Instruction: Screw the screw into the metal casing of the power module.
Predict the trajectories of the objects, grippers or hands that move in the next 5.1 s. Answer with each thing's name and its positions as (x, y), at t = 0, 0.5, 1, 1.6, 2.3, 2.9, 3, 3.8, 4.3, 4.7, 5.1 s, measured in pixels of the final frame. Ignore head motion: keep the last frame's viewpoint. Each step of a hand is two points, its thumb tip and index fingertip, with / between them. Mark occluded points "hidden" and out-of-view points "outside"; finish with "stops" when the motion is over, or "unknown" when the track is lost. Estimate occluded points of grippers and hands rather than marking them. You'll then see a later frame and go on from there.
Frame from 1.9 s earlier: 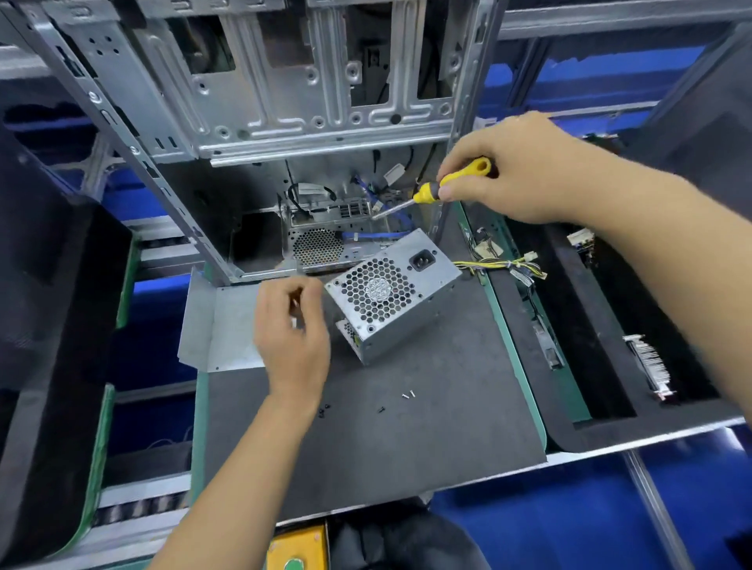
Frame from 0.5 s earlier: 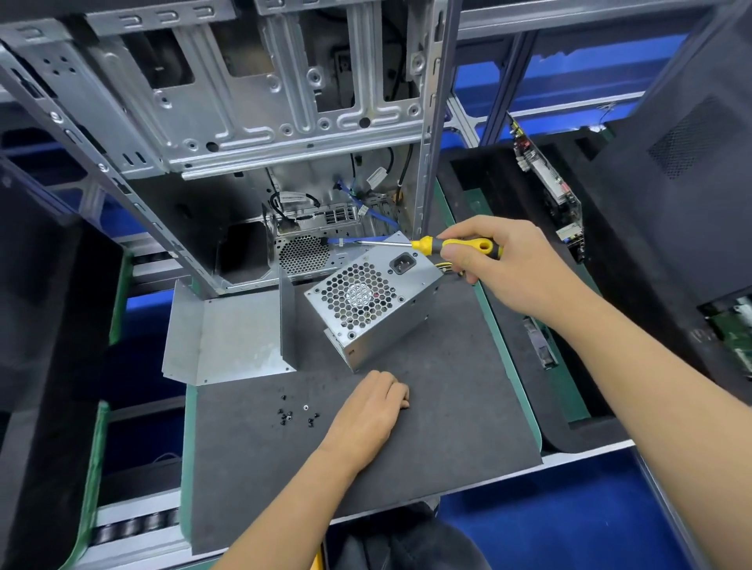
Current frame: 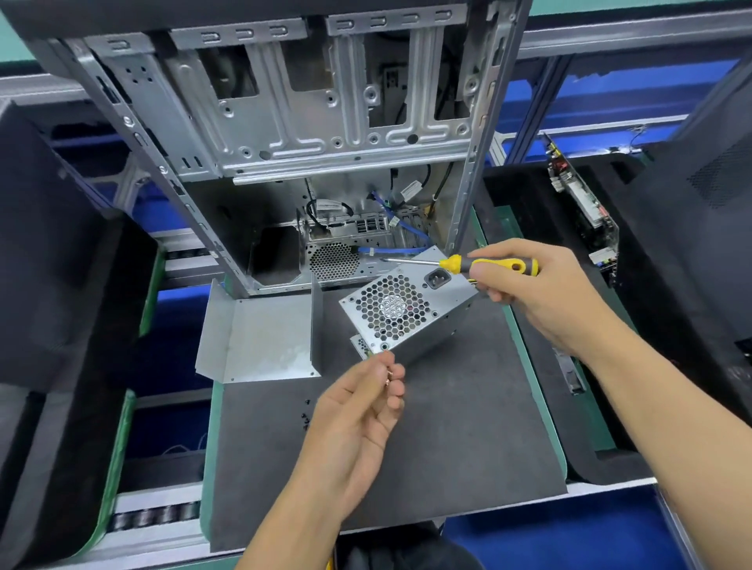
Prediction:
yellow and black screwdriver: (458, 264) (430, 277) (422, 277) (412, 278) (421, 259) (423, 249) (416, 249) (346, 255) (333, 247) (334, 249) (341, 253)
power module with yellow wires: (409, 307) (409, 307) (409, 307) (409, 307) (409, 307) (409, 307) (409, 307) (394, 323) (392, 323) (408, 310) (408, 309)
small silver screw: (387, 378) (351, 306) (353, 293) (351, 296) (354, 289) (354, 296) (353, 295) hidden hidden (344, 299) (344, 298)
left hand: (385, 372)/(395, 360) (345, 299)/(354, 298) (342, 292)/(347, 290) (342, 291)/(347, 292) (347, 290)/(352, 290) (325, 301)/(340, 308) (337, 295)/(352, 307) (353, 299)/(355, 310) (354, 299)/(358, 307) (360, 312)/(361, 312) (361, 311)/(362, 312)
right hand: (475, 267)/(468, 257) (447, 262)/(442, 279) (438, 264)/(431, 276) (420, 272)/(421, 279) (391, 256)/(404, 256) (396, 251)/(411, 257) (390, 251)/(408, 256) (332, 271)/(345, 255) (323, 255)/(314, 174) (317, 225)/(325, 207) (343, 232)/(341, 233)

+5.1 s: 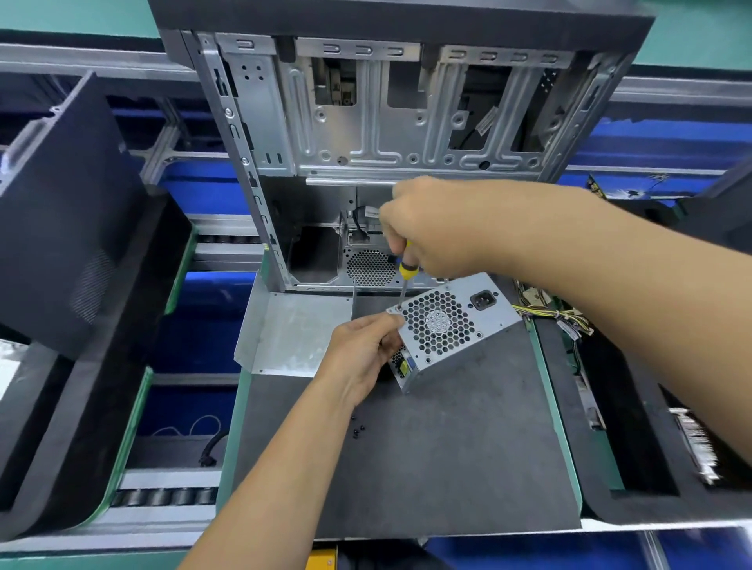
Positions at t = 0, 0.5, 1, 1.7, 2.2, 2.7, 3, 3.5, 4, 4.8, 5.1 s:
yellow and black screwdriver: (409, 266) (409, 268) (400, 273) (466, 295) (458, 310) (456, 317) (455, 320) (472, 308) (507, 308) (478, 311) (465, 316)
small silver screw: hidden hidden hidden (353, 340) (364, 330) (376, 319) (377, 324) (401, 328) (425, 348) (426, 356) (426, 357)
left hand: (403, 322)/(405, 324) (403, 322)/(403, 325) (405, 321)/(406, 323) (352, 313)/(372, 319) (366, 317)/(380, 319) (372, 319)/(385, 317) (373, 321)/(388, 325) (397, 329)/(400, 324) (391, 329)/(399, 345) (422, 356)/(414, 360) (423, 354)/(420, 363)
right hand: (414, 246)/(412, 247) (396, 231)/(421, 226) (390, 243)/(391, 232) (484, 288)/(478, 294) (475, 303)/(470, 309) (470, 306)/(467, 307) (469, 309)/(466, 309) (464, 290)/(475, 311) (484, 298)/(488, 304) (455, 321)/(473, 321) (438, 329)/(467, 322)

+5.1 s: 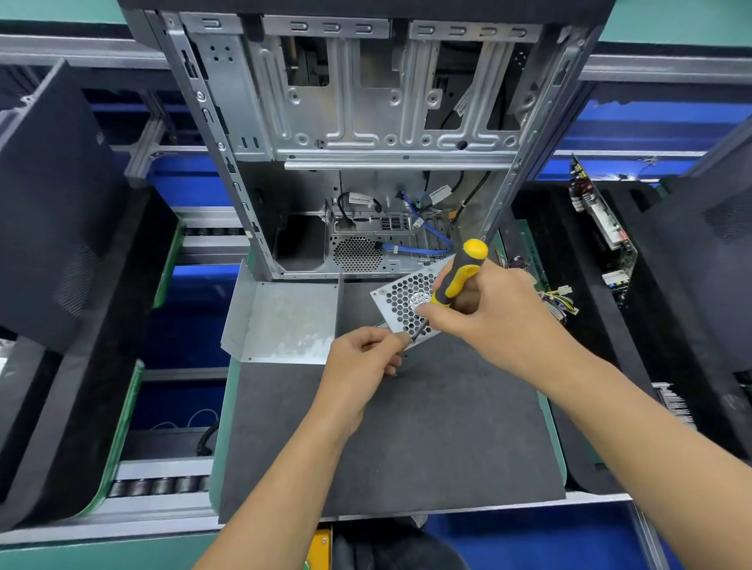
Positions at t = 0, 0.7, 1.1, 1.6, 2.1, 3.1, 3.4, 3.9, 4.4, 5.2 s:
yellow and black screwdriver: (444, 294) (430, 294) (421, 303) (433, 306) (426, 321) (429, 309) (425, 303) (461, 275) (463, 304) (510, 281)
small silver screw: hidden hidden hidden hidden hidden hidden hidden (389, 328) (394, 321) (441, 311)
left hand: (407, 335)/(404, 344) (408, 338)/(400, 345) (410, 335)/(401, 345) (410, 335)/(402, 346) (407, 336)/(400, 346) (370, 352)/(386, 336) (357, 330)/(360, 332) (380, 332)/(384, 321) (383, 326)/(392, 322) (433, 315)/(435, 294)
right hand: (418, 308)/(446, 300) (430, 269)/(425, 251) (420, 294)/(419, 280) (412, 285)/(435, 272) (420, 304)/(457, 281) (424, 267)/(439, 271) (428, 288)/(424, 287) (479, 224)/(494, 258) (491, 274)/(490, 301) (512, 247)/(512, 276)

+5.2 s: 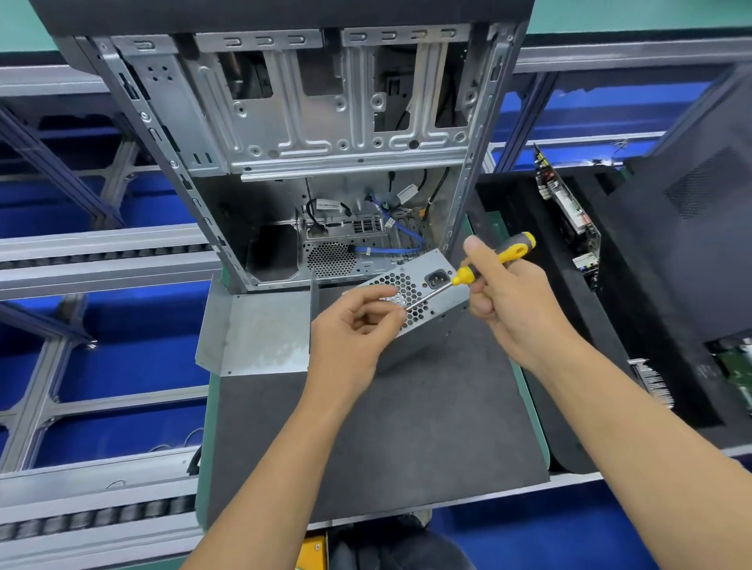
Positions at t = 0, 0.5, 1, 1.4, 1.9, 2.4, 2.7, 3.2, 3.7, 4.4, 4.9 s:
yellow and black screwdriver: (469, 274) (500, 272) (468, 262) (461, 266) (449, 267) (446, 272) (449, 277) (454, 280) (450, 275) (452, 283) (458, 286)
small silver screw: (405, 309) (431, 312) (433, 310) (434, 309) (434, 308) (433, 313) stops
left hand: (398, 314)/(397, 292) (422, 324)/(419, 294) (432, 317)/(428, 301) (435, 313)/(429, 311) (435, 314)/(430, 283) (431, 319)/(430, 287) (430, 318)/(428, 286) (428, 328)/(389, 264) stops
right hand: (467, 240)/(471, 268) (498, 248)/(492, 279) (443, 255)/(468, 266) (428, 281)/(441, 214) (432, 234)/(450, 234) (425, 260)/(443, 238) (427, 258)/(467, 248) (452, 270)/(492, 258) (446, 283)/(454, 258) (435, 263)/(461, 246) (453, 283)/(490, 272)

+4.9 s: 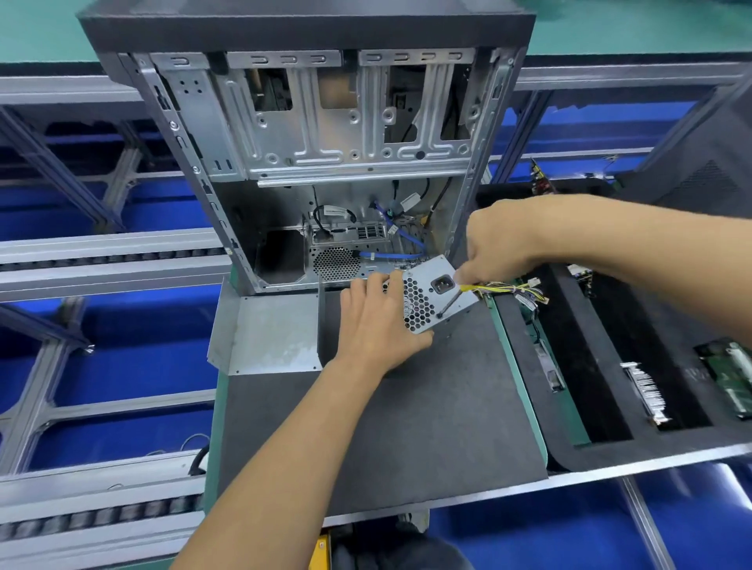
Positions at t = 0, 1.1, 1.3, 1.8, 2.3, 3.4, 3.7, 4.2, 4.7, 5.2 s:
yellow and black screwdriver: (463, 287) (457, 271) (453, 276) (443, 294) (443, 280) (519, 265) (503, 352) (479, 361) stops
power module with yellow wires: (418, 300) (416, 299) (416, 301) (416, 303) (415, 300) (418, 314) (403, 338) (415, 368) stops
left hand: (432, 331)/(394, 270) (429, 328)/(393, 273) (429, 327)/(392, 271) (428, 325)/(391, 271) (429, 327)/(393, 276) (406, 349)/(416, 286) (416, 391)/(408, 351) (429, 416)/(419, 396) stops
right hand: (458, 285)/(494, 275) (465, 261)/(465, 253) (451, 279)/(470, 265) (433, 268)/(441, 252) (441, 264)/(450, 254) (508, 238)/(538, 277) (496, 356)/(500, 375) (476, 293)/(476, 293) (514, 283)/(502, 295) (473, 262)/(469, 279)

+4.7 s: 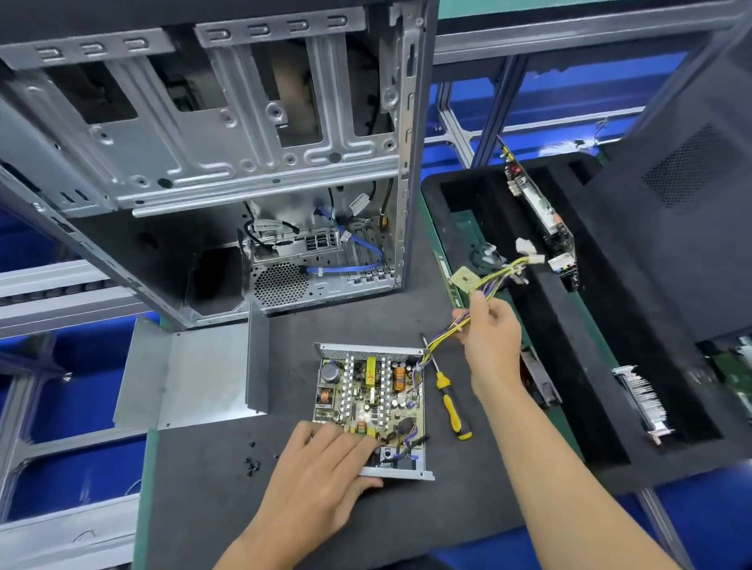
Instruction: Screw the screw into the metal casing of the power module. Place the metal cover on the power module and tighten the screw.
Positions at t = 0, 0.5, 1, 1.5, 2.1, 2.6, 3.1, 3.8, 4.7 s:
power module with yellow wires: (371, 409) (368, 407) (365, 406) (365, 407) (367, 487) stops
grey U-shaped metal cover: (200, 373) (200, 373) (200, 373) (200, 373) (197, 373) (179, 303) (383, 394) (367, 354) (378, 388)
left hand: (383, 475)/(374, 446) (385, 471)/(375, 447) (384, 471)/(376, 443) (392, 475)/(378, 438) (251, 379)/(244, 395) outside/(15, 358) (256, 327)/(300, 332) (322, 377)/(329, 369) (328, 395)/(337, 378)
right hand: (480, 292)/(468, 306) (434, 269)/(430, 289) (450, 268)/(437, 276) (426, 274)/(422, 274) (448, 289)/(447, 280) (361, 302)/(361, 285) (407, 316)/(389, 317) (502, 459)/(467, 499) (443, 363)/(423, 349)

